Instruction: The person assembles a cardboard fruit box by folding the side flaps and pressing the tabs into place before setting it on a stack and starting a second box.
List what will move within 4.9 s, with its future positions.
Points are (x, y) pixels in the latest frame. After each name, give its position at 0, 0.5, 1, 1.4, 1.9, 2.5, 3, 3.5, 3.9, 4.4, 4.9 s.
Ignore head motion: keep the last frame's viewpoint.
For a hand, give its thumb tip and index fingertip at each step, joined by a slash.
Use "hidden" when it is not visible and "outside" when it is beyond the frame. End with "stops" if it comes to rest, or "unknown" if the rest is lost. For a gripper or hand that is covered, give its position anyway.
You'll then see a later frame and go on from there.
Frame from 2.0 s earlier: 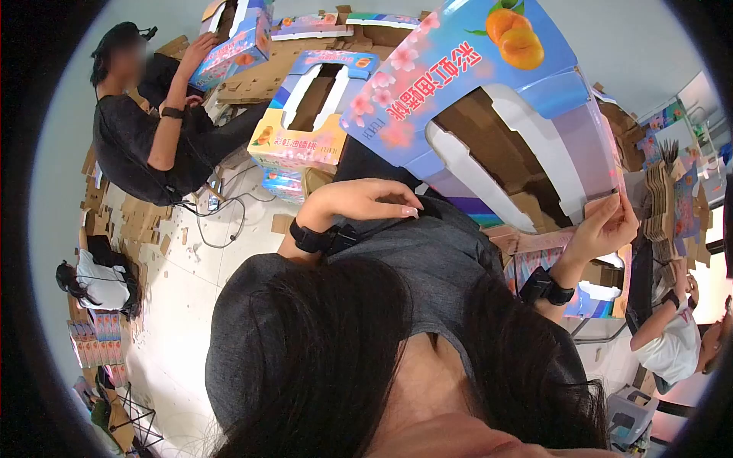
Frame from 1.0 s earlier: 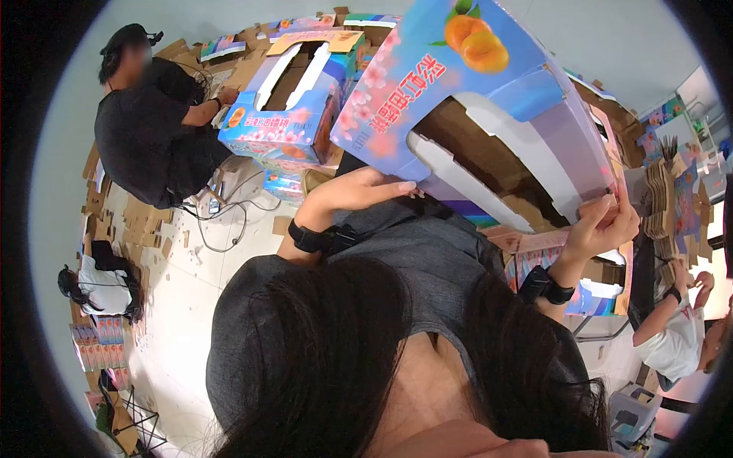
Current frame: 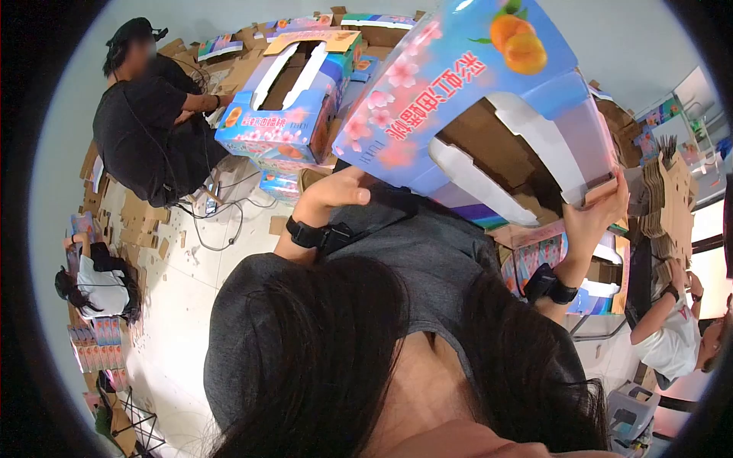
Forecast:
blue peach-print cardboard box: (487, 120) (487, 119) (480, 103) (466, 79) (457, 84) (461, 103) (451, 104) (451, 107) (452, 109) (509, 118) (502, 116)
left hand: (360, 196)/(389, 155) (352, 181)/(348, 117) (387, 164)/(370, 116) (387, 148)/(374, 124) (399, 173)/(381, 144) (365, 166)/(332, 92) (345, 129)/(307, 103) (348, 132)/(312, 100) (338, 128)/(325, 112) (399, 178)/(402, 144) (414, 173)/(416, 161)
right hand: (573, 195)/(620, 169) (593, 181)/(637, 158) (530, 151)/(572, 126) (423, 171)/(462, 104) (416, 128)/(444, 115) (432, 163)/(468, 153) (429, 162)/(455, 155) (489, 168)/(548, 145) (469, 187)/(503, 145) (545, 193)/(572, 153) (474, 229)/(492, 166)

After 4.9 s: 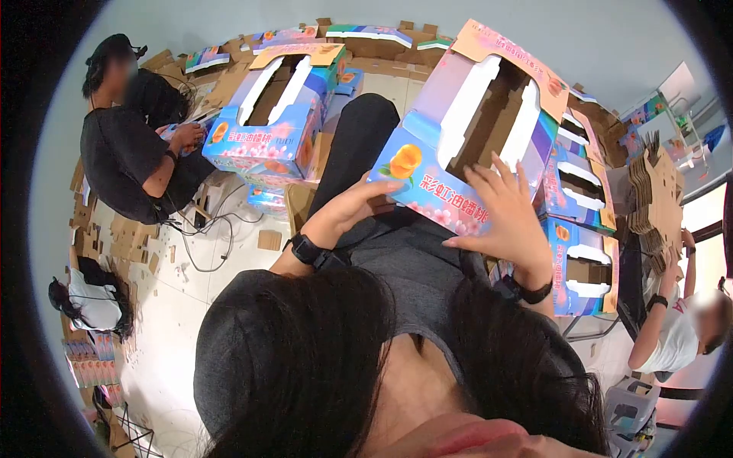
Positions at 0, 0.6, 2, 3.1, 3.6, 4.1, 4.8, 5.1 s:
blue peach-print cardboard box: (481, 126) (502, 130) (588, 173) stops
blue peach-print cardboard box: (273, 109) (273, 109) (273, 109) (275, 106) (290, 75) (424, 89) (451, 91) (465, 86)
left hand: (397, 185)/(399, 173) (354, 147)/(391, 160) (380, 167)/(404, 187) (290, 112)/(259, 110) (297, 108)/(271, 121) (395, 146)/(365, 124) (393, 138)/(386, 108) (430, 208)/(456, 148)
right hand: (458, 238)/(474, 175) (476, 223)/(505, 186) (468, 152)/(491, 116) (438, 182)/(447, 143) (441, 179)/(449, 144) (528, 162)/(543, 149) (449, 145)/(483, 115) (449, 152)/(486, 118)

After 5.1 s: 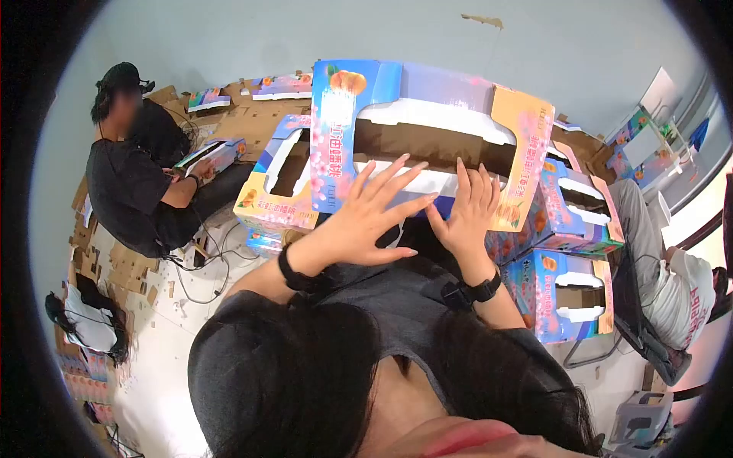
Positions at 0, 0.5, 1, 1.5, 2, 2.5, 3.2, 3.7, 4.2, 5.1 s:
blue peach-print cardboard box: (429, 143) (427, 160) (402, 177) (438, 179) (446, 183) (444, 195) (445, 176) (447, 178) (443, 174) (416, 171)
left hand: (411, 251)/(431, 196) (404, 272)/(414, 220) (358, 229)/(302, 187) (369, 213)/(309, 160) (354, 213)/(295, 161) (336, 232)/(241, 168) (335, 242)/(306, 172) (345, 240)/(320, 170) (361, 232)/(327, 145) (330, 173)/(309, 148)
right hand: (429, 199)/(461, 165) (518, 189)/(558, 160) (503, 234)/(550, 211) (522, 246)/(540, 219) (519, 248)/(537, 224) (518, 260)/(553, 219) (552, 245)/(575, 212) (565, 247)/(581, 214) (571, 208)/(610, 201) (489, 228)/(480, 221)

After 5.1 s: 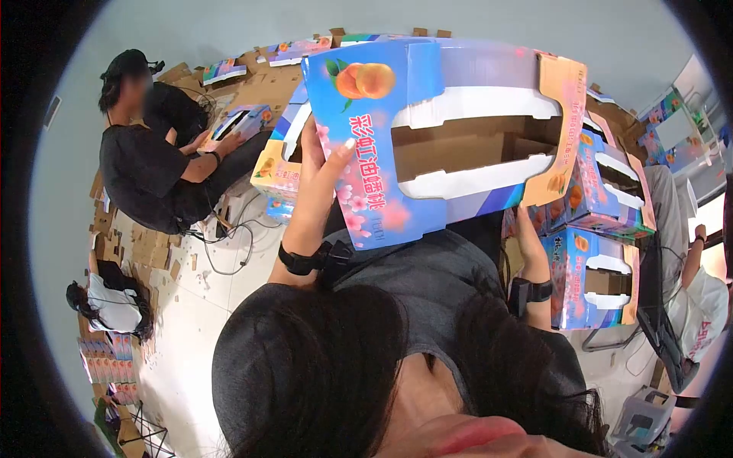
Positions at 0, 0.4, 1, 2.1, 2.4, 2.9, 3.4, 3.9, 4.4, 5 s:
blue peach-print cardboard box: (447, 137) (484, 141) (527, 186) (478, 148) (474, 146) (460, 132) (454, 133) (445, 139) (448, 142) (434, 138)
left hand: (347, 141)/(324, 112) (352, 198)/(351, 134) (324, 179)/(394, 151) (363, 229)/(335, 118) (350, 207)/(328, 120) (358, 219)/(354, 159) (353, 198)/(352, 149) (357, 219)/(351, 156) (364, 207)/(357, 153) (367, 183)/(363, 156)
right hand: (523, 202)/(513, 193) (534, 205)/(532, 190) (581, 206)/(568, 188) (481, 247)/(483, 234) (471, 242)/(480, 211) (493, 227)/(526, 174) (490, 223)/(522, 173) (489, 225)/(520, 173) (491, 225)/(522, 175) (491, 201)/(510, 166)

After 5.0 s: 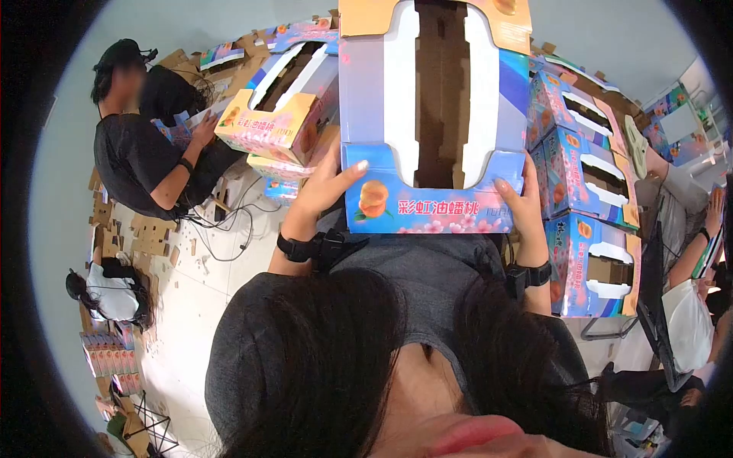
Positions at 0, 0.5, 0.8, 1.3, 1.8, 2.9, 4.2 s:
blue peach-print cardboard box: (435, 114) (448, 119) (482, 120) (518, 123) (521, 117) (504, 106) (513, 115)
left hand: (365, 160)/(361, 132) (370, 178)/(358, 132) (377, 198)/(364, 133) (410, 201)/(381, 103) (412, 182)/(383, 95) (368, 106)/(395, 97) (425, 115)/(416, 98)
right hand: (494, 181)/(515, 146) (497, 198)/(525, 156) (525, 212)/(541, 168) (528, 218)/(545, 176) (532, 207)/(559, 168) (472, 190)/(501, 155) (468, 220)/(465, 149)

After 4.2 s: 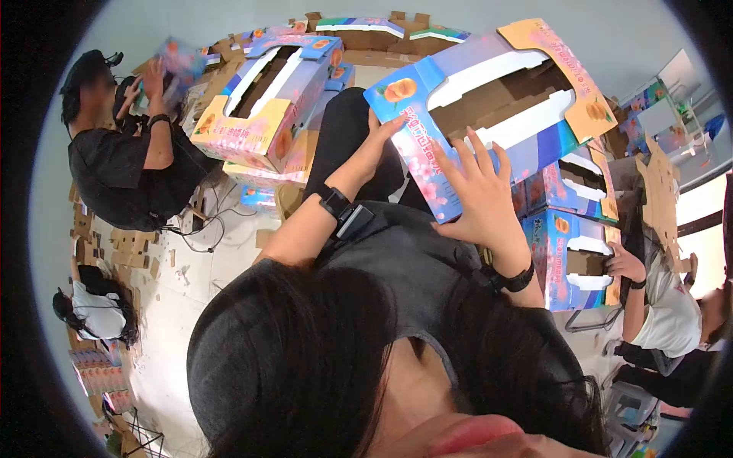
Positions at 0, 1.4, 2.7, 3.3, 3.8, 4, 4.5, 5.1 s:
blue peach-print cardboard box: (487, 114) (463, 117) (588, 268) (571, 256) stops
left hand: (398, 117)/(389, 101) (356, 112)/(407, 125) (374, 119)/(423, 137) (389, 124)/(424, 144) (396, 130)/(427, 150) (397, 131)/(427, 151) (396, 135)/(417, 136) (258, 123)/(239, 106)
right hand: (443, 221)/(438, 150) (429, 192)/(455, 121) (544, 299)/(577, 266) (531, 293)/(555, 251) (535, 292)/(558, 252) (538, 292)/(558, 253) (538, 275)/(559, 248) (408, 232)/(440, 230)

